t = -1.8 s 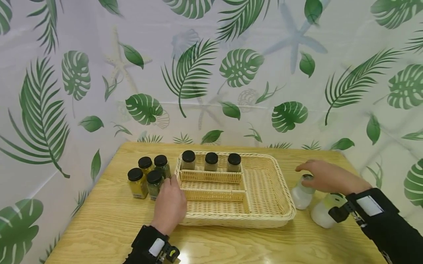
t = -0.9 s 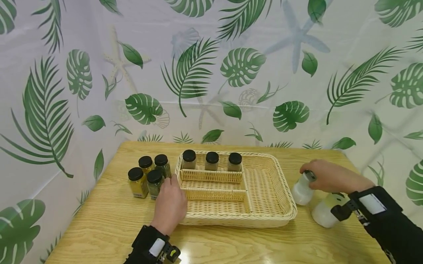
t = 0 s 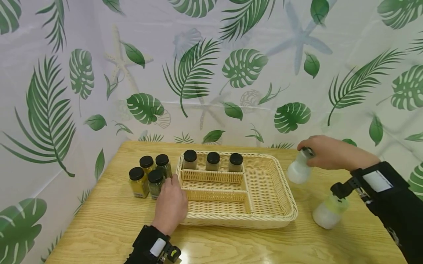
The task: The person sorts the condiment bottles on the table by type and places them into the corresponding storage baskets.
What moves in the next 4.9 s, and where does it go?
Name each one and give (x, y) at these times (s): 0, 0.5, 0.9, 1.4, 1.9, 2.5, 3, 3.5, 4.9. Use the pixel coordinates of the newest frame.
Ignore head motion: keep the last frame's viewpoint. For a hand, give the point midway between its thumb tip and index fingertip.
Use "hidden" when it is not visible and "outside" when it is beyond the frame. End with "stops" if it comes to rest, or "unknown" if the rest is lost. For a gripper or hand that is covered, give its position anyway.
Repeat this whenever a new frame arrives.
white shaker with blue lid: (301, 167) (280, 160) (268, 162) (262, 167) stops
right hand: (300, 155) (281, 149) (269, 152) (263, 156) (262, 159) (261, 159) (269, 157) (291, 167) (324, 196)

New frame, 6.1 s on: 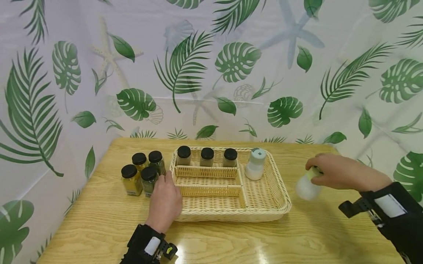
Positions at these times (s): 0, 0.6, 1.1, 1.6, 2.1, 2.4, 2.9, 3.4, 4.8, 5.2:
white shaker with yellow-green lid: (309, 184) (294, 174) (278, 175) (265, 185) (262, 191) stops
right hand: (306, 171) (292, 164) (277, 165) (266, 174) (263, 180) (261, 181) (259, 179) (270, 172) (272, 162) (273, 162)

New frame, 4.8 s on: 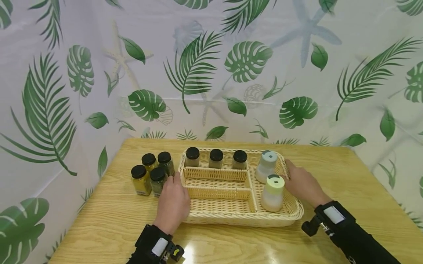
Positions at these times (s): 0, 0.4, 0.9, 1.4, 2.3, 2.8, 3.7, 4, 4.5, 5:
green spice jar with black lid: (158, 182) (158, 182) (158, 182) hidden hidden (165, 188) (172, 166) (187, 163) (210, 169) (225, 174)
left hand: (190, 175) (190, 174) (192, 177) (181, 166) (173, 170) (171, 169) (181, 156) (195, 154) (216, 158) (231, 165)

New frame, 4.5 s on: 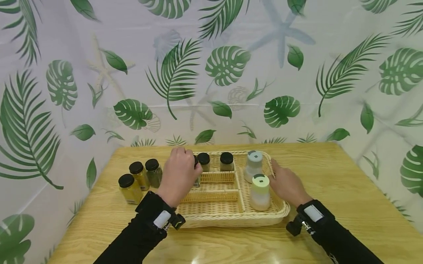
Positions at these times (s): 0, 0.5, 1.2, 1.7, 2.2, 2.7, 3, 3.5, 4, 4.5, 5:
green spice jar with black lid: (196, 172) (211, 176) hidden hidden hidden (223, 179) stops
green spice jar with black lid: (155, 173) (155, 173) (155, 173) (155, 173) (155, 173) (155, 173) (155, 173) (157, 175) (159, 177) stops
left hand: (202, 161) (216, 167) (229, 169) (231, 172) (232, 172) (224, 170) (209, 166) (180, 164) (169, 165) stops

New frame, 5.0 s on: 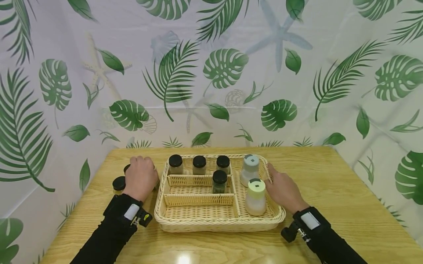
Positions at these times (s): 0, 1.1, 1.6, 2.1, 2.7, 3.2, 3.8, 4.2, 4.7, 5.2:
green spice jar with black lid: (157, 180) (154, 171) (154, 168) (158, 167) (172, 172) (181, 177) (186, 181) (186, 182) (184, 182) (182, 182)
left hand: (162, 166) (161, 164) (160, 161) (164, 160) (178, 162) (188, 167) (192, 175) (193, 173) (192, 170) (174, 165)

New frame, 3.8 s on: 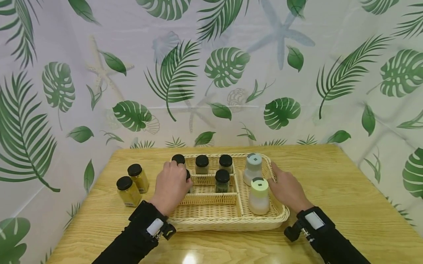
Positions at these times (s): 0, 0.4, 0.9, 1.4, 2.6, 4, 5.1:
yellow spice jar with black lid: (139, 178) (139, 178) (139, 178) (139, 178) (140, 184) (138, 170) (151, 172)
left hand: (194, 175) (196, 173) (194, 170) (177, 165) (150, 167) (151, 160) (166, 160)

